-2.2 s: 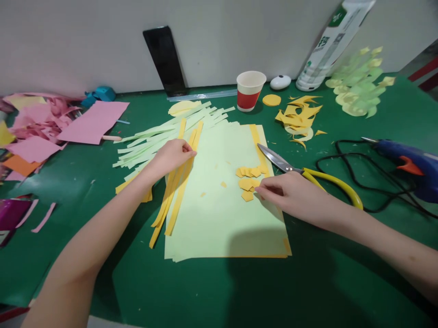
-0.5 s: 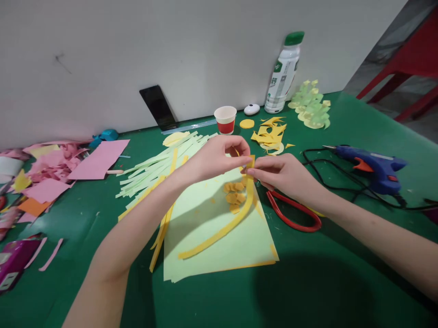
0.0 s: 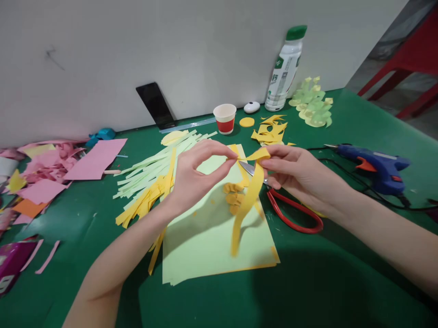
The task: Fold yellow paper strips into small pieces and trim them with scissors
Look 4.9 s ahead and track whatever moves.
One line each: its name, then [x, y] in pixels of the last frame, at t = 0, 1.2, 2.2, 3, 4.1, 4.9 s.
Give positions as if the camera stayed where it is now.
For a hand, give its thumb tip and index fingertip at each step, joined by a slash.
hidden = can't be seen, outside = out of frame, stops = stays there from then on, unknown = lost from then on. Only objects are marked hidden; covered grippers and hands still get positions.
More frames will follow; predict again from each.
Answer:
long yellow paper strip: [250, 195] [245, 180] [247, 189] [248, 209] [256, 218] [259, 203]
left hand: [235, 161]/[240, 163] [248, 183]/[244, 190] [248, 193]/[240, 210] [248, 183]/[251, 185] [247, 200]/[255, 185] [250, 196]/[252, 180]
right hand: [256, 162]/[259, 159] [251, 191]/[264, 210] [242, 203]/[248, 189] [251, 189]/[254, 189] [244, 193]/[249, 196] [247, 186]/[251, 172]

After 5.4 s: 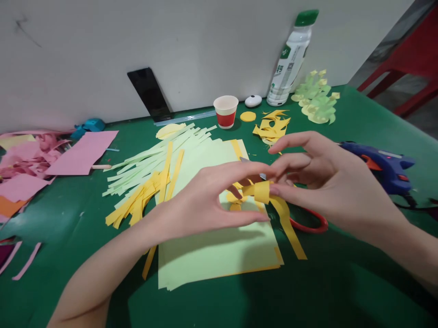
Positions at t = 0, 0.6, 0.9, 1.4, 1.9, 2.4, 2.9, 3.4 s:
long yellow paper strip: [275, 200] [255, 182] [252, 184] [258, 186] [261, 188] [261, 211] [261, 228] [267, 215]
left hand: [268, 220]/[280, 179] [262, 193]/[260, 178] [262, 195]/[268, 180] [257, 191]/[262, 180] [247, 170]/[251, 168] [263, 196]/[264, 175] [274, 215]/[280, 146] [274, 207]/[263, 218]
right hand: [263, 188]/[274, 159] [261, 186]/[269, 197] [267, 191]/[270, 202] [269, 189]/[276, 202] [272, 195]/[283, 207] [262, 193]/[267, 209] [260, 209]/[282, 223] [270, 190]/[274, 212]

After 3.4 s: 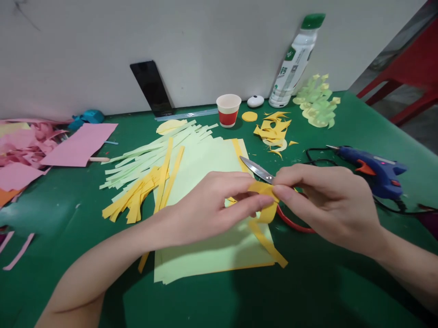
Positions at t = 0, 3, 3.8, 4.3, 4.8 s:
long yellow paper strip: [267, 211] [257, 217] [265, 231] [266, 232] [263, 221]
left hand: [274, 203]/[262, 214] [260, 183]/[241, 214] [261, 192]/[241, 221] [258, 182]/[246, 212] [269, 195]/[268, 203]
right hand: [271, 188]/[273, 209] [324, 221]/[307, 234] [255, 192]/[265, 221] [257, 188]/[269, 214] [273, 192]/[271, 215]

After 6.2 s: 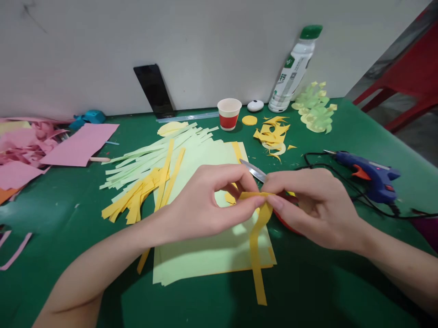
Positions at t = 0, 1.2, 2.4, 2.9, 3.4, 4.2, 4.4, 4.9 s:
long yellow paper strip: [259, 226] [260, 228] [263, 214] [201, 168] [222, 154] [213, 132] [229, 158] [209, 148]
left hand: [265, 200]/[255, 212] [255, 191]/[250, 203] [268, 214]/[260, 193] [259, 174]/[252, 184] [258, 183]/[259, 188] [262, 185]/[260, 186] [267, 189]/[262, 191] [264, 194]/[260, 173]
right hand: [266, 195]/[271, 214] [265, 188]/[278, 211] [270, 178]/[281, 201] [262, 188]/[263, 204] [248, 191]/[274, 221] [247, 195]/[262, 221] [248, 198]/[258, 218] [256, 184]/[276, 200]

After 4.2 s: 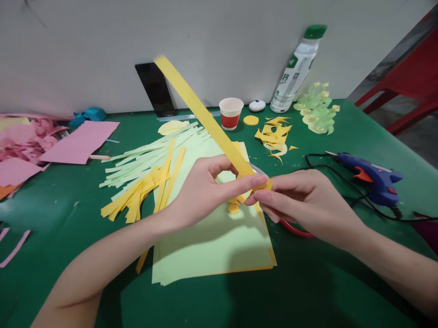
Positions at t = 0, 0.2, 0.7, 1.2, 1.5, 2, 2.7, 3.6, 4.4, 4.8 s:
long yellow paper strip: [216, 130] [231, 157] [212, 147] [252, 160] [251, 159] [252, 159] [297, 157] [282, 156] [274, 161] [284, 169]
left hand: [265, 186]/[263, 186] [270, 189]/[265, 192] [268, 195]/[264, 173] [266, 184]/[257, 188] [268, 181]/[258, 188] [267, 183]/[263, 185] [265, 196]/[280, 198] [265, 183]/[268, 184] [266, 189]/[255, 214] [268, 189]/[246, 217]
right hand: [249, 195]/[264, 222] [250, 199]/[260, 219] [259, 184]/[280, 201] [262, 188]/[271, 204] [263, 188]/[269, 204] [262, 186]/[278, 209] [272, 188]/[291, 209] [265, 179]/[275, 186] [255, 194]/[267, 193] [257, 200]/[278, 203]

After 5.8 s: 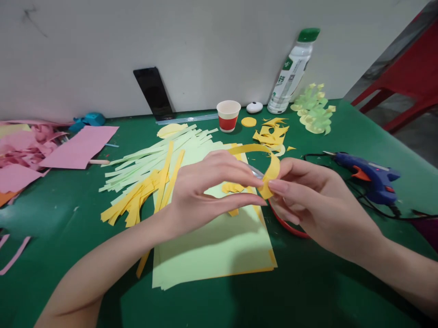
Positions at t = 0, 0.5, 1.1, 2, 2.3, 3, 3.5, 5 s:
long yellow paper strip: [273, 167] [274, 170] [268, 169] [310, 185] [275, 169] [224, 162] [211, 167] [227, 157]
left hand: [268, 209]/[268, 194] [264, 196]/[254, 218] [260, 192]/[254, 213] [270, 199]/[254, 216] [256, 170]/[250, 200] [262, 182]/[261, 185] [256, 175]/[255, 177] [255, 184]/[262, 182]
right hand: [262, 180]/[278, 195] [253, 198]/[274, 204] [265, 189]/[269, 202] [287, 199]/[276, 216] [272, 187]/[273, 205] [265, 181]/[271, 190] [268, 188]/[270, 180] [258, 183]/[265, 210]

